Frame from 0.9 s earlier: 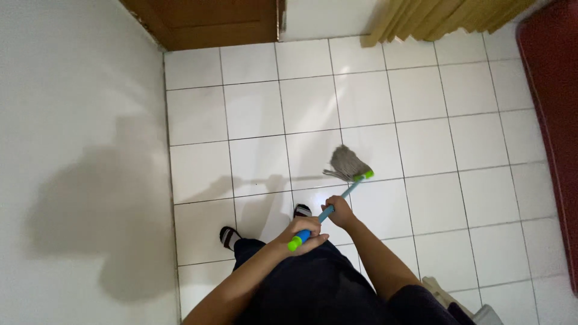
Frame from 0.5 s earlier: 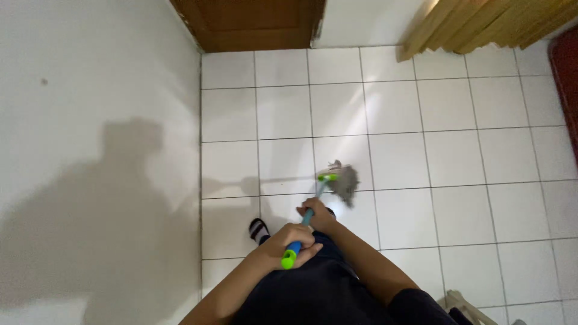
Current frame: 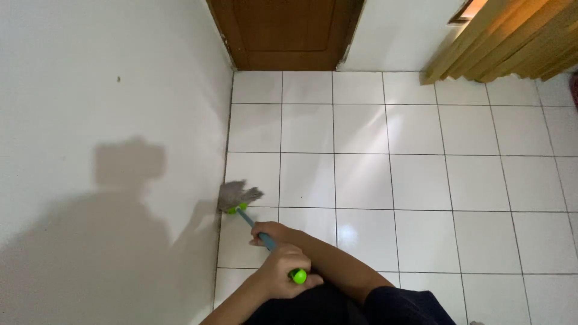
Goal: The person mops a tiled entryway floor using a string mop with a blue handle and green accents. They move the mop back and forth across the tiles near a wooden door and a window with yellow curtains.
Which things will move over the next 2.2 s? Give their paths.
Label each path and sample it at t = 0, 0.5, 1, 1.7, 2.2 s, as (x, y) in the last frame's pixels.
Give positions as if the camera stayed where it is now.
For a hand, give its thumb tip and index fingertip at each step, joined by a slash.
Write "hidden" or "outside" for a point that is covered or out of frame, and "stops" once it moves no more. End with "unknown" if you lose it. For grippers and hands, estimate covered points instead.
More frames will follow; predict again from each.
string mop with blue handle: (248, 219) (339, 232) (429, 259) (293, 261) (255, 282)
left hand: (322, 282)/(296, 280) (359, 281)/(347, 288) (408, 283)/(397, 294) (309, 317)/outside outside
right hand: (253, 244)/(253, 239) (332, 248)/(329, 246) (383, 259)/(385, 254) (277, 276)/(284, 276) (255, 294)/(269, 294)

